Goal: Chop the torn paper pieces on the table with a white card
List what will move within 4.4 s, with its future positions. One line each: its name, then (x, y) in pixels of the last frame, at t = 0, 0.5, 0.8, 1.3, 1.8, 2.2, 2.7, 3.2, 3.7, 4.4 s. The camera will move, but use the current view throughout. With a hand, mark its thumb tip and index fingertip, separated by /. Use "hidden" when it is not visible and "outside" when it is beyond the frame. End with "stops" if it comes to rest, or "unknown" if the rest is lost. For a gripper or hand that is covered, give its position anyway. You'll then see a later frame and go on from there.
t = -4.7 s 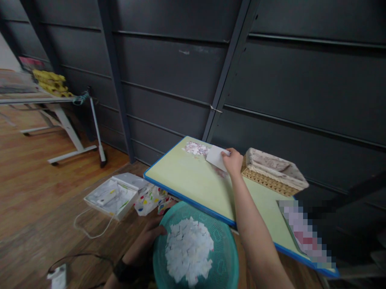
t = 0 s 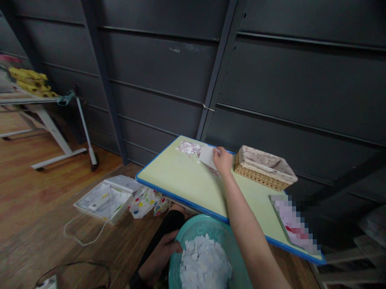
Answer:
white card: (207, 157) (209, 158) (208, 160) (207, 166) (207, 167) (198, 174) (205, 163) (200, 156) (207, 154) (208, 149)
teal plastic basin of paper scraps: hidden hidden hidden (189, 237) (184, 229) (184, 230) (183, 229) (185, 235) (186, 236) (187, 238)
right hand: (217, 151)/(217, 149) (219, 151)/(217, 149) (218, 151)/(216, 150) (213, 156)/(211, 156) (211, 158)/(210, 159) (199, 162)/(198, 162) (210, 155)/(209, 156) (209, 150)/(209, 151) (215, 149)/(214, 150) (212, 149)/(211, 148)

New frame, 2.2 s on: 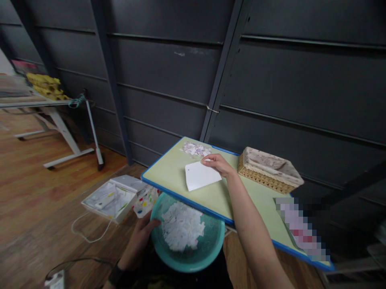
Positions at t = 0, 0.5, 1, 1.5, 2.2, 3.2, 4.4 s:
white card: (201, 175) (208, 164) (204, 157) (210, 155) (211, 150) (203, 156) (199, 157)
teal plastic basin of paper scraps: (188, 230) (186, 229) (188, 235) (189, 236) (190, 238) (195, 244) (196, 245)
left hand: (159, 219)/(161, 206) (157, 218)/(160, 207) (160, 221)/(164, 206) (160, 222)/(163, 207) (162, 220)/(165, 206) (167, 225)/(171, 212) (168, 226)/(172, 212)
right hand: (202, 163)/(201, 163) (213, 157)/(212, 157) (212, 151)/(212, 152) (218, 150)/(218, 151) (216, 150)/(214, 149) (210, 156)/(208, 155) (206, 158)/(205, 157)

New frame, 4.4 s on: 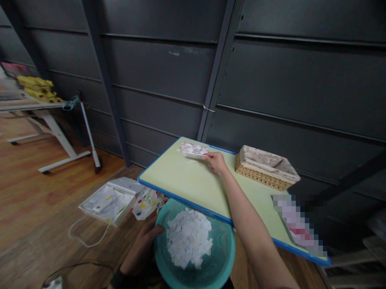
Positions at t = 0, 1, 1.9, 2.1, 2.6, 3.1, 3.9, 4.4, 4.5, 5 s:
white card: (196, 157) (196, 161) (199, 164) (215, 167) (233, 163) (218, 160) (218, 156) (217, 156) (217, 157) (213, 157)
teal plastic basin of paper scraps: (194, 245) (194, 245) (194, 244) (195, 245) (193, 243) (189, 238) (189, 238) (192, 243) (192, 244) (194, 246)
right hand: (203, 157)/(202, 156) (203, 161)/(202, 162) (206, 163)/(204, 165) (221, 166)/(219, 168) (238, 162)/(238, 163) (226, 164)/(226, 165) (228, 156)/(227, 157) (225, 157)/(224, 155) (225, 157)/(224, 154) (220, 157)/(219, 155)

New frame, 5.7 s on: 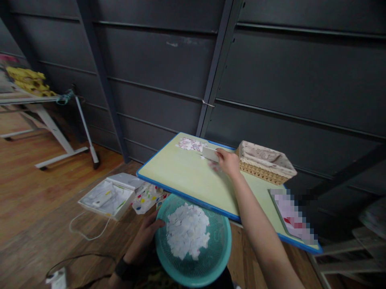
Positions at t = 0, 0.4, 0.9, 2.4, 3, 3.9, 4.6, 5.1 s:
white card: (210, 154) (211, 155) (213, 159) (212, 162) (208, 166) (206, 170) (202, 182) (205, 180)
teal plastic basin of paper scraps: (193, 239) (194, 239) (193, 239) (194, 239) (193, 237) (190, 233) stops
left hand: (166, 222)/(170, 209) (166, 222)/(170, 207) (167, 222)/(170, 208) (166, 222)/(170, 207) (166, 222)/(169, 208) (162, 218)/(164, 202) stops
right hand: (217, 153)/(216, 151) (219, 153)/(218, 149) (220, 152)/(218, 149) (221, 154)/(218, 153) (215, 157)/(212, 156) (210, 162)/(207, 160) (204, 170)/(200, 168) (205, 171)/(202, 169)

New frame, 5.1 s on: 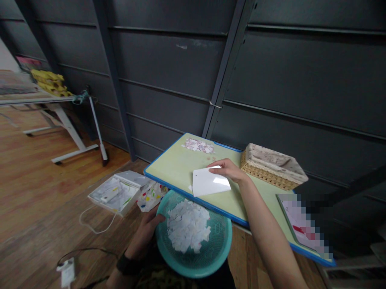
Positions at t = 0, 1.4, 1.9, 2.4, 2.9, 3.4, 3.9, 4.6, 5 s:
white card: (210, 181) (212, 175) (213, 175) (212, 181) (211, 176) (210, 182) (211, 164) (220, 154) (215, 158)
right hand: (210, 172)/(207, 170) (214, 166)/(211, 164) (214, 167)/(211, 165) (213, 171)/(210, 169) (214, 167)/(211, 164) (212, 172)/(208, 169) (219, 157)/(216, 153) (226, 155)/(226, 154) (221, 159)/(220, 159)

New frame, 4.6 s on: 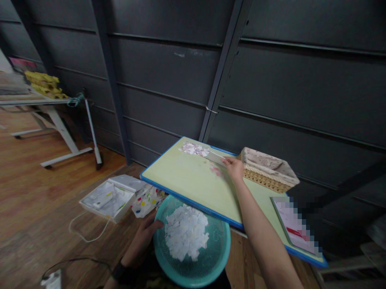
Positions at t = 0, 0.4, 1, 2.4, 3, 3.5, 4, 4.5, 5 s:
white card: (217, 158) (212, 162) (215, 156) (208, 157) (207, 159) (212, 158) (209, 156) (207, 159) (200, 162)
right hand: (222, 159)/(222, 158) (218, 162)/(217, 163) (221, 157)/(219, 156) (214, 157)/(212, 155) (214, 157)/(212, 156) (219, 157)/(218, 156) (216, 156)/(215, 155) (213, 158)/(212, 157) (207, 159)/(205, 159)

